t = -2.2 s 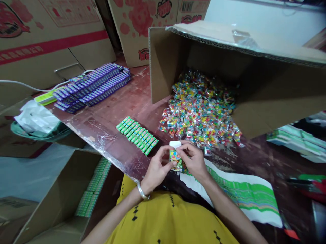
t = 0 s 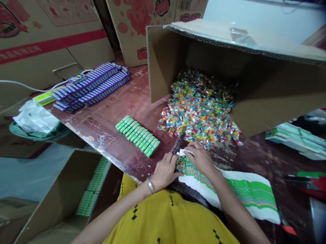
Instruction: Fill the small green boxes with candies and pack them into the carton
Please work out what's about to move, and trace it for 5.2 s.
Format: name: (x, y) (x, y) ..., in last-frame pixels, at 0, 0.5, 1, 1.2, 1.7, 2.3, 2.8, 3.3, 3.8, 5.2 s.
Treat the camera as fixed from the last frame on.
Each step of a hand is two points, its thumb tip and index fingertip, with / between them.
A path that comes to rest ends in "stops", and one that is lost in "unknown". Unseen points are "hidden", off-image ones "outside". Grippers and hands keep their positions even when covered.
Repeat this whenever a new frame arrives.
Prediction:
small green candy box: (181, 163) (184, 164) (182, 161) (179, 168) (177, 162) (176, 156) (176, 165) (175, 165) (174, 166) (171, 154)
left hand: (183, 175)/(179, 159) (180, 164)/(177, 161) (180, 162)/(176, 163) (179, 169)/(180, 166) (178, 170)/(183, 158) (178, 159)/(171, 146) (177, 162)/(176, 153) (177, 163)/(172, 150) (176, 162)/(176, 153) (171, 157)/(172, 155)
right hand: (186, 152)/(184, 150) (190, 148)/(190, 150) (192, 149)/(192, 153) (189, 150)/(189, 154) (183, 163)/(179, 156) (180, 156)/(182, 149) (181, 155)/(180, 155) (178, 154)/(181, 154) (178, 158)/(178, 158) (185, 137)/(185, 132)

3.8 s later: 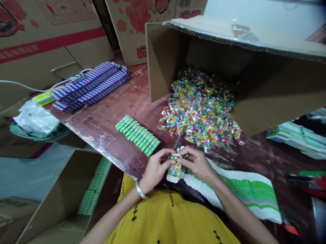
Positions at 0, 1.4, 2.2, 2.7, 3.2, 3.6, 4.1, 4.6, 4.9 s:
small green candy box: (175, 167) (172, 155) (173, 155) (175, 155) (175, 158) (174, 159) (171, 161) (160, 158) (155, 148)
clear packet of colorful candy: hidden (186, 134) (174, 147) hidden hidden hidden hidden hidden hidden
left hand: (176, 162)/(176, 154) (172, 157)/(173, 155) (173, 158)/(173, 153) (175, 158)/(171, 143) (176, 160)/(171, 149) (174, 160)/(170, 148) (171, 161)/(170, 148) (162, 159)/(160, 156) (157, 151)/(154, 149)
right hand: (179, 158)/(179, 158) (186, 137)/(186, 131) (177, 145)/(176, 145) (180, 148)/(177, 144) (179, 148)/(181, 145) (175, 150)/(176, 148) (174, 154)/(173, 151) (167, 172)/(169, 146) (189, 146)/(189, 140)

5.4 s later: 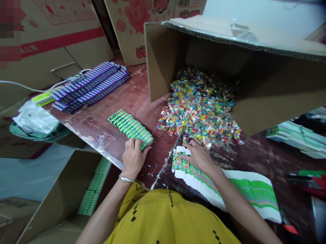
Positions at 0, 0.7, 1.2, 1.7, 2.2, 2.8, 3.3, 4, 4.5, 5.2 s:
small green candy box: (177, 161) (177, 167) (171, 158) (172, 153) (172, 161) (171, 161) (172, 162) (169, 151) (169, 151) (171, 158)
left hand: (150, 147)/(144, 143) (176, 164)/(173, 164) (171, 159)/(176, 151) (171, 155)/(171, 150) (173, 159)/(172, 148) (171, 158)/(167, 150) (171, 160)/(172, 148) (169, 161)/(167, 148) (168, 160)/(169, 153) (172, 159)/(168, 146)
right hand: (182, 155)/(183, 146) (184, 148)/(185, 151) (179, 160)/(175, 149) (177, 153)/(180, 154) (178, 151)/(176, 148) (174, 152)/(177, 152) (175, 149)/(177, 153) (184, 140)/(184, 139) (186, 134)/(187, 131) (174, 147)/(171, 140)

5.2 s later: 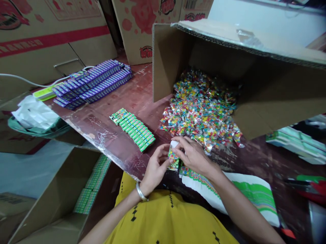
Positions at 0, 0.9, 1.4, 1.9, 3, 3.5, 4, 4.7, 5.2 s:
small green candy box: (174, 158) (174, 160) (173, 160) (170, 156) (151, 148) stops
small green candy box: hidden hidden hidden hidden (184, 163) (177, 160) (176, 167) (175, 156) (177, 164)
left hand: (174, 159)/(171, 146) (173, 158)/(167, 150) (172, 160)/(171, 147) (169, 155)/(166, 146) (183, 167)/(180, 161) (179, 162)/(181, 151) (180, 173)/(185, 158) (175, 156)/(172, 149) (176, 161)/(176, 153)
right hand: (177, 148)/(174, 140) (175, 150)/(177, 151) (174, 148)/(177, 150) (169, 167)/(170, 146) (192, 148)/(191, 150) (186, 155)/(182, 145) (184, 167)/(183, 162) (182, 154)/(183, 150) (181, 154)/(181, 155)

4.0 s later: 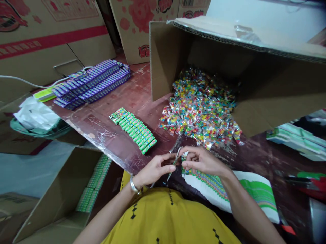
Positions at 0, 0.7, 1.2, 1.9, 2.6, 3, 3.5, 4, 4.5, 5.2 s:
small green candy box: (174, 165) (173, 154) (175, 162) (174, 162) (176, 161) (175, 156) (173, 156) (176, 154) (176, 156) (176, 159)
clear packet of colorful candy: hidden hidden hidden hidden hidden hidden (201, 141) (178, 145) hidden hidden
left hand: (178, 171)/(184, 155) (173, 154)/(170, 147) (174, 159)/(174, 151) (174, 160)/(172, 149) (173, 163)/(171, 153) (173, 161)/(174, 157) (172, 161)/(172, 158) (178, 163)/(174, 159) (177, 162)/(173, 158) (176, 161)/(176, 152)
right hand: (182, 165)/(181, 160) (180, 152)/(181, 148) (179, 152)/(179, 153) (177, 150)/(180, 151) (192, 149)/(191, 148) (201, 151)/(200, 149) (200, 140)/(201, 143) (182, 145)/(184, 150) (182, 147)/(179, 147) (180, 152)/(178, 153)

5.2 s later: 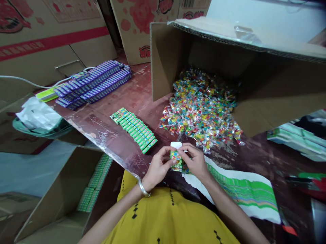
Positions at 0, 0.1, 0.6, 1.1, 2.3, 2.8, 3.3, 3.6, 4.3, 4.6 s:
small green candy box: (176, 158) (175, 159) (174, 160) (172, 159) (152, 150) stops
fanned stack of flat green boxes: (232, 188) (232, 188) (232, 188) (232, 188) (222, 182) (234, 184) (232, 186) (223, 181) (214, 172) (215, 174)
left hand: (177, 160)/(176, 151) (177, 160)/(175, 152) (174, 158)/(169, 151) (172, 157)/(171, 148) (189, 177)/(187, 160) (194, 175)/(197, 155) (182, 167)/(191, 153) (189, 172)/(195, 155) (185, 171)/(192, 154) (188, 177)/(195, 159)
right hand: (180, 151)/(178, 152) (179, 152)/(178, 154) (176, 152)/(179, 150) (173, 161)/(173, 149) (200, 147)/(198, 142) (196, 174)/(207, 159) (189, 175)/(195, 158) (222, 186)/(235, 172) (207, 179)/(216, 163) (226, 177)/(242, 166)

